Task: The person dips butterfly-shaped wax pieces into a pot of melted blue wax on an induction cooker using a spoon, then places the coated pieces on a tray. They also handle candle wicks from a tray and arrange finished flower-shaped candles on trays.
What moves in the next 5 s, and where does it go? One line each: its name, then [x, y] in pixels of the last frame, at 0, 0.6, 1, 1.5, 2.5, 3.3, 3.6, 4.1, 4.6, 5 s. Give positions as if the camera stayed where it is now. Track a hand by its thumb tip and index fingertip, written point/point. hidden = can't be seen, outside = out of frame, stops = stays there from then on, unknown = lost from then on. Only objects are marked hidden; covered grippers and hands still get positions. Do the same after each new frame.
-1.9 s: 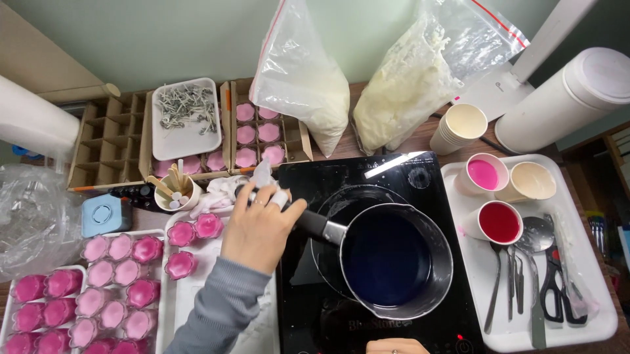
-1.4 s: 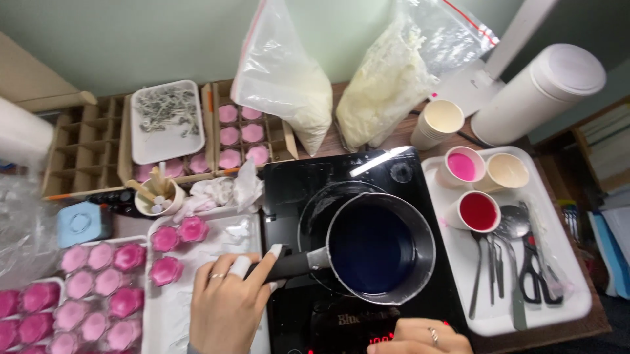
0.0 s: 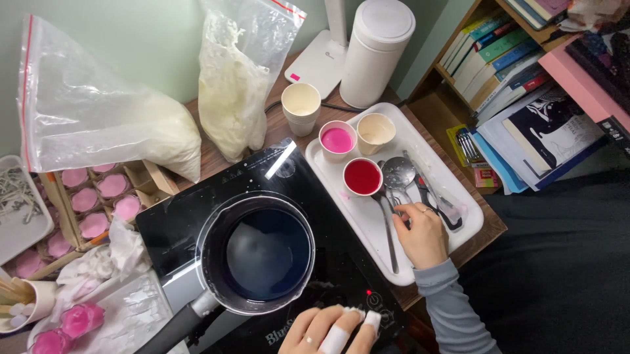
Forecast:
steel saucepan with black handle: [257, 254] [257, 254] [257, 254] [257, 254] [270, 254] [269, 254] [269, 253] [267, 254] [268, 254] [261, 256]
metal spoon with patterned handle: [393, 205] [404, 206] [414, 200] [334, 236] [272, 238] [290, 244] [262, 233] [280, 249] [230, 266] [262, 292]
left hand: [371, 332]/[369, 318] [387, 283]/[386, 258] [396, 293]/[390, 265] [314, 341]/[298, 315] outside/[148, 344] outside outside outside outside outside
right hand: [395, 217]/[397, 209] [399, 216]/[403, 219] [425, 224]/[425, 222] [363, 260]/[362, 241] [302, 230]/[290, 226] [315, 220]/[308, 216] [294, 221]/[286, 215] [308, 229]/[300, 228] [265, 279]/[247, 266] [294, 292]/[281, 288]

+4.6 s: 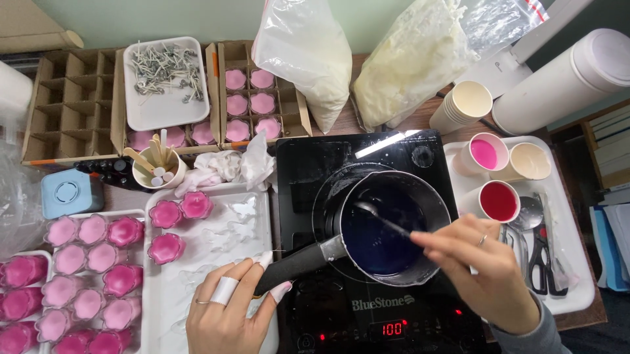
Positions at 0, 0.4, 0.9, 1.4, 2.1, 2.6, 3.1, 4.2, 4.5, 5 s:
steel saucepan with black handle: [394, 229] [392, 228] [391, 230] [391, 229] [391, 227] [390, 227] [388, 227] [386, 218] stops
metal spoon with patterned handle: [394, 226] [419, 264] [415, 212] [427, 220] [436, 228] [389, 236] [428, 221] [419, 226] [405, 231] [418, 236]
left hand: [282, 290]/[259, 271] [279, 291]/[258, 273] [278, 291]/[257, 272] [280, 291]/[255, 271] [281, 290]/[255, 272] [280, 290]/[256, 271] [276, 288]/[254, 268] [236, 305]/[221, 294] [279, 302]/[267, 291] [284, 263]/[258, 236]
right hand: [429, 254]/[417, 234] [460, 280]/[448, 270] [467, 219]/[454, 210] [481, 215]/[470, 206] [491, 212]/[477, 212] [433, 241]/[423, 234] [477, 206]/[469, 203] [480, 225]/[469, 217] [463, 238]/[460, 229] [469, 248]/[466, 241]

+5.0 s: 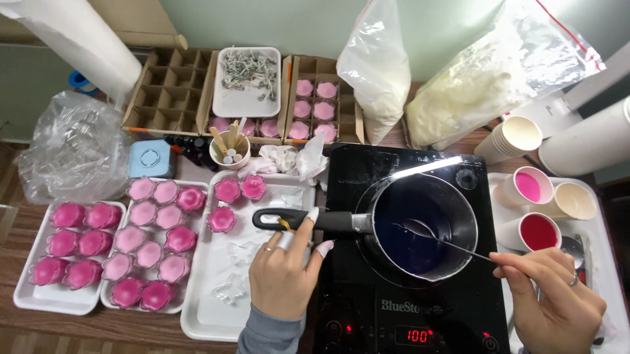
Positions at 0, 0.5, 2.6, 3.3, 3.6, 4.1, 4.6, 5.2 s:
steel saucepan with black handle: [421, 227] [429, 233] [435, 221] stops
metal spoon with patterned handle: [453, 245] [463, 246] hidden [448, 248] [462, 247] [453, 252] [450, 246] [468, 237]
left hand: [326, 244]/[308, 215] [349, 185]/[346, 162] [304, 276]/[302, 248] [335, 278]/[334, 248] [326, 282]/[324, 251] [344, 281]/[343, 250] [353, 279]/[351, 249] [329, 280]/[323, 250]

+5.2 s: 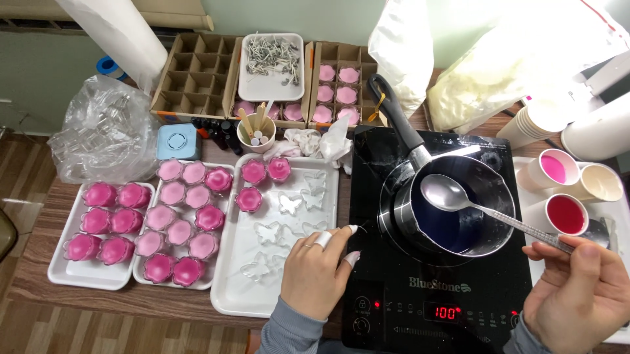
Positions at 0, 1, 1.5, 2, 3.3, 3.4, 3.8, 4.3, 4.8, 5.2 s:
metal spoon with patterned handle: [494, 214] [350, 257] [363, 252] [477, 242] [466, 221] [466, 221] [490, 210] [531, 198] [525, 200] [531, 199]
clear butterfly-shaped mold: hidden [303, 259] [301, 253] [388, 239] [380, 214] [380, 214] [402, 201] [444, 193] [453, 179] [454, 179]
left hand: [355, 255]/[349, 226] [313, 269]/[299, 223] [314, 266]/[292, 222] [385, 259]/[351, 195] [380, 236]/[347, 195] [380, 235]/[346, 194] [399, 224]/[365, 177] [441, 215]/[414, 159] [453, 204]/[431, 164] [453, 203]/[438, 167]
right hand: [583, 252]/[560, 249] [390, 256]/[386, 252] [412, 253]/[408, 249] [588, 262]/[563, 262] [534, 222]/[524, 216] [536, 222]/[525, 217] [571, 217]/[554, 212] outside/[612, 201] [629, 199]/[605, 200] outside/[615, 194]

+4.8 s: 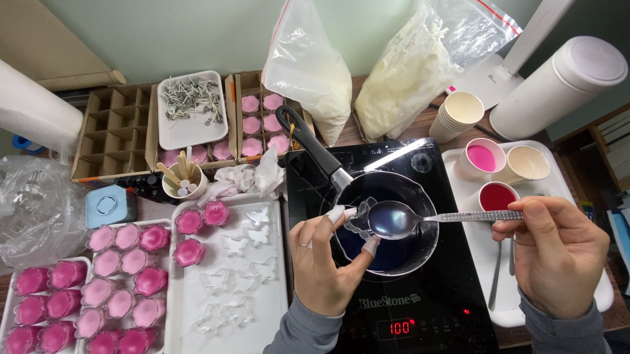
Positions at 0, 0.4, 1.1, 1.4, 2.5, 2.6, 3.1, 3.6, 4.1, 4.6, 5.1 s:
metal spoon with patterned handle: [448, 217] [450, 218] [457, 224] [468, 209] [411, 232] [409, 234] [432, 219] [456, 209] [445, 214] [446, 212] [449, 210]
clear butterfly-shaped mold: [365, 219] [366, 219] [369, 224] [369, 230] [353, 230] [352, 229] [346, 223] [363, 223] [368, 221] stops
left hand: [374, 241]/[338, 211] [375, 240]/[344, 213] [378, 249]/[342, 215] [375, 254]/[336, 215] [358, 255]/[317, 216] [357, 253]/[317, 216] [351, 249]/[308, 212] [369, 247]/[331, 209] [375, 246]/[338, 208] stops
right hand: [533, 205]/[514, 207] [538, 202]/[519, 203] [551, 214]/[535, 205] [576, 193]/[555, 195] [460, 221]/[452, 217] [458, 220]/[450, 218] [497, 208]/[483, 205] [541, 188]/[522, 194] [526, 191]/[509, 193] [530, 184]/[513, 184] [533, 182]/[520, 183]

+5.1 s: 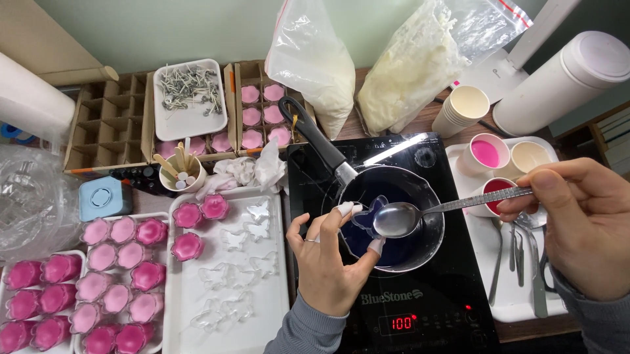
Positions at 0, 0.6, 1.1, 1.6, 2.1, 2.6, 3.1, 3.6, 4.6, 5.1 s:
metal spoon with patterned handle: [453, 205] [462, 195] [439, 198] [422, 218] [434, 213] [461, 193] [447, 197] [453, 196] [454, 192] [457, 183]
clear butterfly-shaped mold: [373, 216] [369, 217] [359, 216] [353, 212] [350, 213] [364, 213] [368, 211] [368, 210] [369, 212] [357, 211]
left hand: [379, 242]/[344, 206] [377, 242]/[338, 202] [364, 241]/[323, 202] [360, 238]/[316, 201] [357, 239]/[313, 200] [370, 238]/[327, 199] [375, 236]/[337, 197] [375, 236]/[336, 197] [379, 238]/[335, 195] [364, 236]/[318, 195]
right hand: [540, 177]/[526, 179] [561, 165]/[542, 180] [511, 180]/[497, 184] [474, 199]/[464, 199] [495, 192]/[482, 192] [550, 166]/[528, 178] [528, 167]/[510, 173] [542, 165]/[528, 171] [555, 154]/[542, 157] [538, 157]/[528, 170]

